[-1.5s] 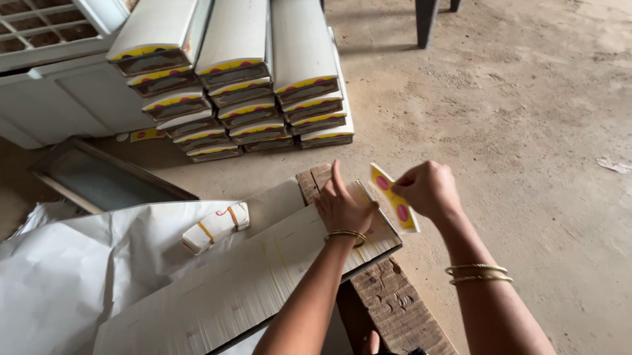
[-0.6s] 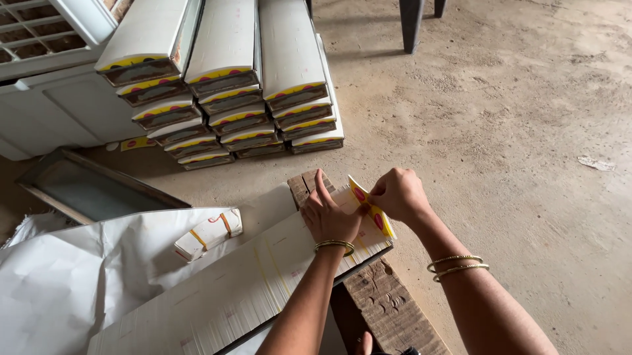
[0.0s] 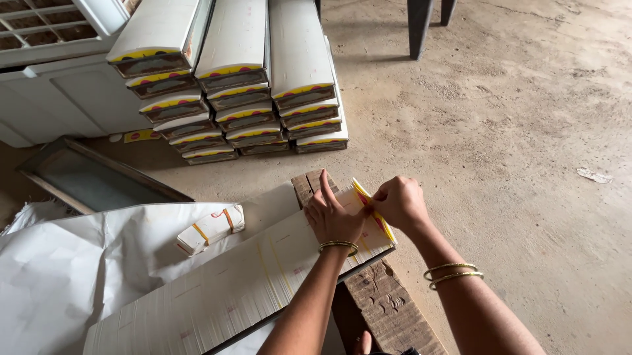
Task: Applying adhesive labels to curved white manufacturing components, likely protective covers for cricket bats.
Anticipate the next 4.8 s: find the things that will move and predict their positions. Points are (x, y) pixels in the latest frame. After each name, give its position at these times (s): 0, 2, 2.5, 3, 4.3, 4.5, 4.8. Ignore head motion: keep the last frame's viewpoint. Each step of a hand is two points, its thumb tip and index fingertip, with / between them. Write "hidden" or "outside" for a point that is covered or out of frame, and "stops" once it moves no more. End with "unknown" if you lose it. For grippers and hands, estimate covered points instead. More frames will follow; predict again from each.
yellow labels with pink logos: (373, 211) (432, 307) outside outside outside (369, 337) (416, 206)
left hand: (374, 208)/(321, 171) (355, 213)/(336, 188) outside outside outside (338, 317)/(338, 297) (345, 218)/(323, 183)
right hand: (373, 203)/(375, 198) (416, 252)/(433, 253) unknown

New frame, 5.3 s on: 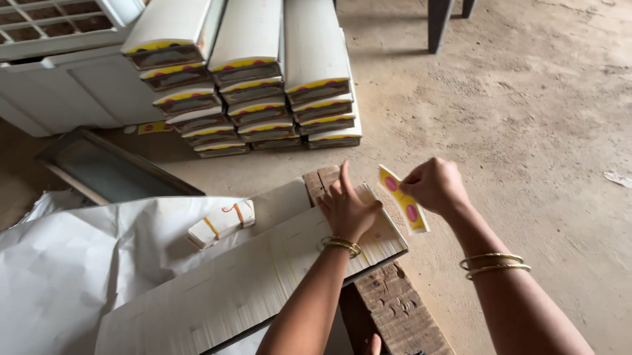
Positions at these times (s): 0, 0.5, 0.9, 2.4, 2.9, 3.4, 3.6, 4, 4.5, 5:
yellow labels with pink logos: (403, 199) (390, 204) (390, 204) (415, 284) outside outside outside outside outside (458, 227)
left hand: (383, 205)/(343, 162) (383, 202)/(338, 162) (383, 200)/(336, 164) (364, 222)/(357, 205) unknown
right hand: (403, 187)/(404, 182) (389, 193)/(391, 189) (388, 194)/(390, 191) (437, 244)/(439, 245) unknown

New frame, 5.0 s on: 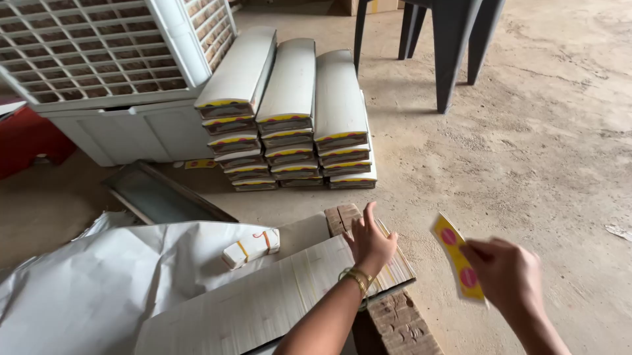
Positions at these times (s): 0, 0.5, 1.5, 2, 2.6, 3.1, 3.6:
yellow labels with pink logos: (459, 258) (407, 235) (401, 241) (405, 246) stops
left hand: (395, 236)/(370, 203) (403, 233)/(356, 198) (395, 238)/(355, 197) (399, 236)/(353, 199) stops
right hand: (463, 251)/(465, 249) (409, 222)/(408, 224) (402, 236)/(401, 236) (394, 220)/(395, 221) (391, 224)/(394, 221) (400, 244)/(405, 243) (406, 250)/(410, 247)

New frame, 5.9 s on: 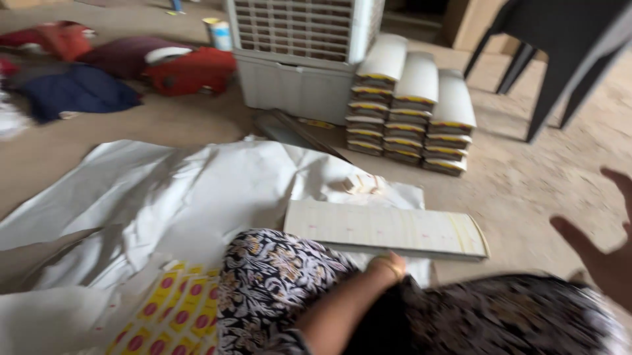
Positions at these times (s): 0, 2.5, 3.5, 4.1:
small white rubber-banded bundle: (364, 184) (291, 190) (398, 204) (473, 209)
left hand: (395, 272)/(391, 267) (308, 201)/(294, 181) (403, 213)/(402, 193) (470, 222)/(478, 206)

